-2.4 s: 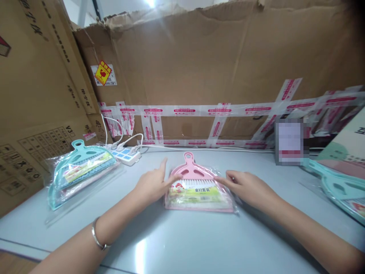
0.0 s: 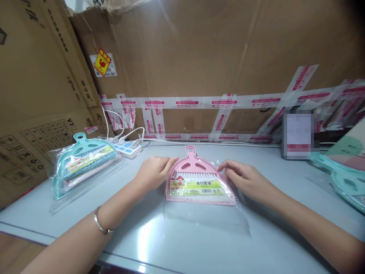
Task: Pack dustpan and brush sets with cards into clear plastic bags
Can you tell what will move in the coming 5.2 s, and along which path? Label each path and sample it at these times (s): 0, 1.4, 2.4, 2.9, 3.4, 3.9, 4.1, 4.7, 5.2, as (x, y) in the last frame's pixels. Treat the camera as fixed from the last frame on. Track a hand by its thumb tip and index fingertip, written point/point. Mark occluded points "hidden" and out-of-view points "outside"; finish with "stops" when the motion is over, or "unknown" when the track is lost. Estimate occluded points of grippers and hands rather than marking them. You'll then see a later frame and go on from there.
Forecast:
pink dustpan: (198, 180) (198, 179) (199, 179) (198, 180) (194, 184) (192, 182) (192, 171) (196, 164) (203, 173)
pink brush with white bristles: (194, 170) (193, 170) (195, 169) (195, 169) (189, 173) (186, 171) (185, 161) (191, 156) (198, 164)
green and yellow label card: (197, 186) (198, 186) (198, 186) (198, 186) (196, 189) (195, 187) (196, 175) (208, 174) (216, 174)
clear plastic bag: (202, 193) (202, 191) (201, 191) (200, 192) (195, 192) (196, 192) (195, 178) (196, 165) (156, 132)
left hand: (176, 158)/(173, 171) (175, 170)/(178, 161) (175, 164)/(180, 166) (178, 164)/(175, 162) (173, 162)/(167, 166) (181, 168)/(174, 171) (178, 159)/(171, 161) (177, 152)/(171, 159) (124, 123)/(122, 133)
right hand: (225, 171)/(220, 175) (233, 178)/(229, 183) (234, 175)/(228, 179) (231, 181)/(224, 184) (218, 194)/(234, 203) (222, 190)/(234, 205) (216, 176)/(216, 175) (213, 164)/(210, 162) (219, 166)/(218, 160)

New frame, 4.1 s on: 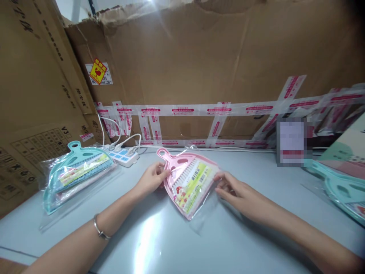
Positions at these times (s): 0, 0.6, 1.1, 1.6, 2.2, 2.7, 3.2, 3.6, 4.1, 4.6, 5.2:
pink dustpan: (188, 181) (192, 174) (199, 184) (206, 175) (186, 177) (178, 214) (157, 160) (155, 163) (153, 166) (143, 165) (143, 165)
pink brush with white bristles: (181, 172) (187, 167) (194, 175) (202, 167) (183, 171) (191, 202) (219, 182) (195, 178) stops
green and yellow label card: (193, 186) (203, 186) (212, 185) (220, 174) (223, 177) (231, 162) stops
clear plastic bag: (192, 187) (192, 174) (152, 140) (95, 136) (87, 153) stops
teal dustpan: (345, 192) (345, 192) (345, 192) (345, 192) (345, 192) (345, 192) (345, 192) (345, 192) hidden hidden (170, 174)
teal brush with blue bristles: (342, 187) (342, 187) (342, 187) (342, 187) (342, 187) (342, 187) (342, 187) (342, 187) hidden hidden (158, 168)
green and yellow label card: (360, 211) (360, 211) (360, 211) (360, 211) (360, 211) (360, 211) (360, 211) (360, 211) hidden hidden (197, 174)
clear plastic bag: (342, 198) (342, 198) (342, 198) (342, 198) (342, 198) (342, 198) (342, 198) (342, 198) hidden hidden (186, 168)
left hand: (174, 170)/(168, 170) (173, 164)/(167, 170) (119, 134)/(116, 144) (108, 136)/(70, 114) (171, 161)/(172, 162) (190, 185)/(196, 165) (148, 144)/(143, 143) (146, 169)/(146, 169) (145, 172)/(154, 170) (164, 165)/(167, 164) (168, 158)/(167, 162)
right hand: (212, 187)/(212, 185) (208, 175)/(206, 172) (216, 176)/(214, 169) (223, 171)/(220, 162) (223, 170)/(224, 165) (191, 197)/(189, 185) (219, 172)/(221, 169) (202, 184)/(192, 188) unknown

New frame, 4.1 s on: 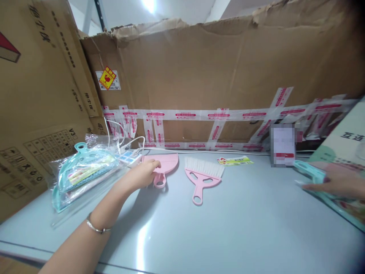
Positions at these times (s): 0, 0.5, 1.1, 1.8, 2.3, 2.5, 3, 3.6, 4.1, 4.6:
teal dustpan: hidden hidden (196, 160) (212, 168) (213, 170) (214, 172) (228, 179) (173, 151) (171, 158) (173, 139)
teal brush with blue bristles: hidden hidden (187, 159) (206, 162) (206, 163) (198, 169) (213, 185) (216, 161) (205, 169) (207, 169)
green and yellow label card: hidden hidden (208, 168) (227, 171) (225, 171) (219, 176) (251, 159) stops
clear plastic bag: hidden hidden (196, 164) (166, 134) (143, 148) stops
left hand: (153, 172)/(160, 170) (173, 164)/(175, 163) (177, 157)/(175, 161) (146, 142)/(139, 135) (171, 154)/(169, 145) (187, 165)/(186, 157) (200, 182)/(198, 165) (159, 149)/(149, 149) (173, 186)/(165, 169) (147, 142)/(143, 145)

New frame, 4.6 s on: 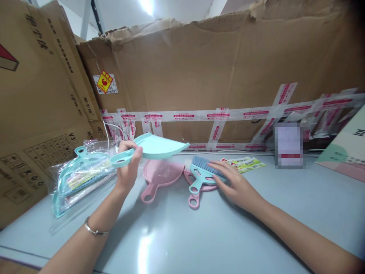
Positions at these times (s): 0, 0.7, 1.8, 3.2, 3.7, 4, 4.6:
teal dustpan: (159, 148) (194, 222) (185, 171) (201, 208) (200, 201) (200, 210) (198, 222)
teal brush with blue bristles: (205, 172) (206, 171) (225, 172) (201, 200) (197, 192) (196, 198) (192, 208)
left hand: (141, 147)/(138, 149) (175, 161)/(176, 157) (166, 160)/(165, 157) (192, 180)/(195, 168) (187, 178)/(181, 161) (189, 179)/(190, 179) (189, 183)/(182, 195)
right hand: (215, 176)/(207, 166) (212, 192)/(199, 192) (206, 191)/(201, 189) (209, 182)/(211, 171) (206, 178)/(205, 173) (202, 183)/(194, 182) (197, 190)/(191, 182)

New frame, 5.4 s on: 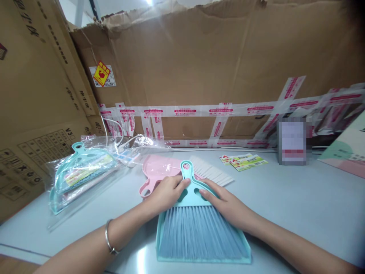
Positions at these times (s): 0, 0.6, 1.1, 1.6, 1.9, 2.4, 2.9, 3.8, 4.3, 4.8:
teal dustpan: (200, 219) (197, 214) (196, 214) (198, 203) (193, 198) (196, 202) (199, 187) (221, 174) (218, 175) (218, 177)
teal brush with blue bristles: (194, 205) (192, 201) (191, 201) (192, 192) (188, 188) (190, 188) (191, 175) (212, 165) (209, 167) (209, 168)
green and yellow label card: (249, 162) (244, 162) (247, 163) (236, 156) (218, 196) (205, 195) (209, 181) (229, 167) (226, 168) (224, 169)
clear plastic bag: (138, 148) (138, 148) (138, 148) (138, 148) (138, 148) (138, 148) (138, 148) (157, 157) (163, 162) (166, 161)
left hand: (190, 179)/(185, 192) (186, 176)/(176, 187) (186, 177)/(175, 187) (182, 169)/(177, 180) (180, 167)/(181, 174) (196, 193)/(185, 170) (196, 182)/(179, 162) (144, 159)/(147, 151) (151, 168)/(163, 157) (163, 173)/(171, 169)
right hand: (198, 187)/(192, 180) (250, 153)/(256, 154) (246, 160)/(260, 155) (235, 160)/(249, 143) (224, 196)/(224, 162) (205, 195)/(209, 171) (214, 178)/(206, 172) (223, 167)/(223, 159) (220, 168)/(221, 160) (219, 169)/(220, 160)

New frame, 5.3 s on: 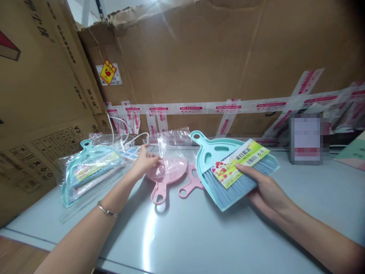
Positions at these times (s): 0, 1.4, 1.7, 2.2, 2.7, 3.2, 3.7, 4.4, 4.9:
teal dustpan: (232, 170) (230, 198) (216, 200) (206, 208) (206, 196) (206, 197) (223, 171) (226, 167) (208, 159)
teal brush with blue bristles: (222, 161) (219, 184) (205, 188) (199, 198) (198, 190) (199, 191) (214, 161) (219, 159) (204, 152)
green and yellow label card: (240, 163) (245, 186) (221, 191) (211, 201) (212, 208) (218, 214) (232, 177) (234, 175) (215, 163)
clear plastic bag: (172, 151) (170, 168) (173, 160) (184, 157) (189, 165) (191, 166) (209, 147) (217, 155) (204, 156)
left hand: (162, 157)/(151, 145) (152, 167)/(157, 169) (171, 163)/(173, 165) (197, 178)/(198, 182) (200, 177)/(202, 178) (198, 176)/(201, 178) (185, 164)/(176, 144) (211, 184)/(209, 163) (198, 173)/(193, 163)
right hand: (234, 163)/(234, 154) (238, 182)/(224, 176) (218, 186)/(209, 177) (209, 194)/(200, 181) (209, 198)/(199, 182) (212, 205)/(199, 183) (226, 174)/(228, 160) (228, 172)/(230, 160) (245, 197)/(240, 204)

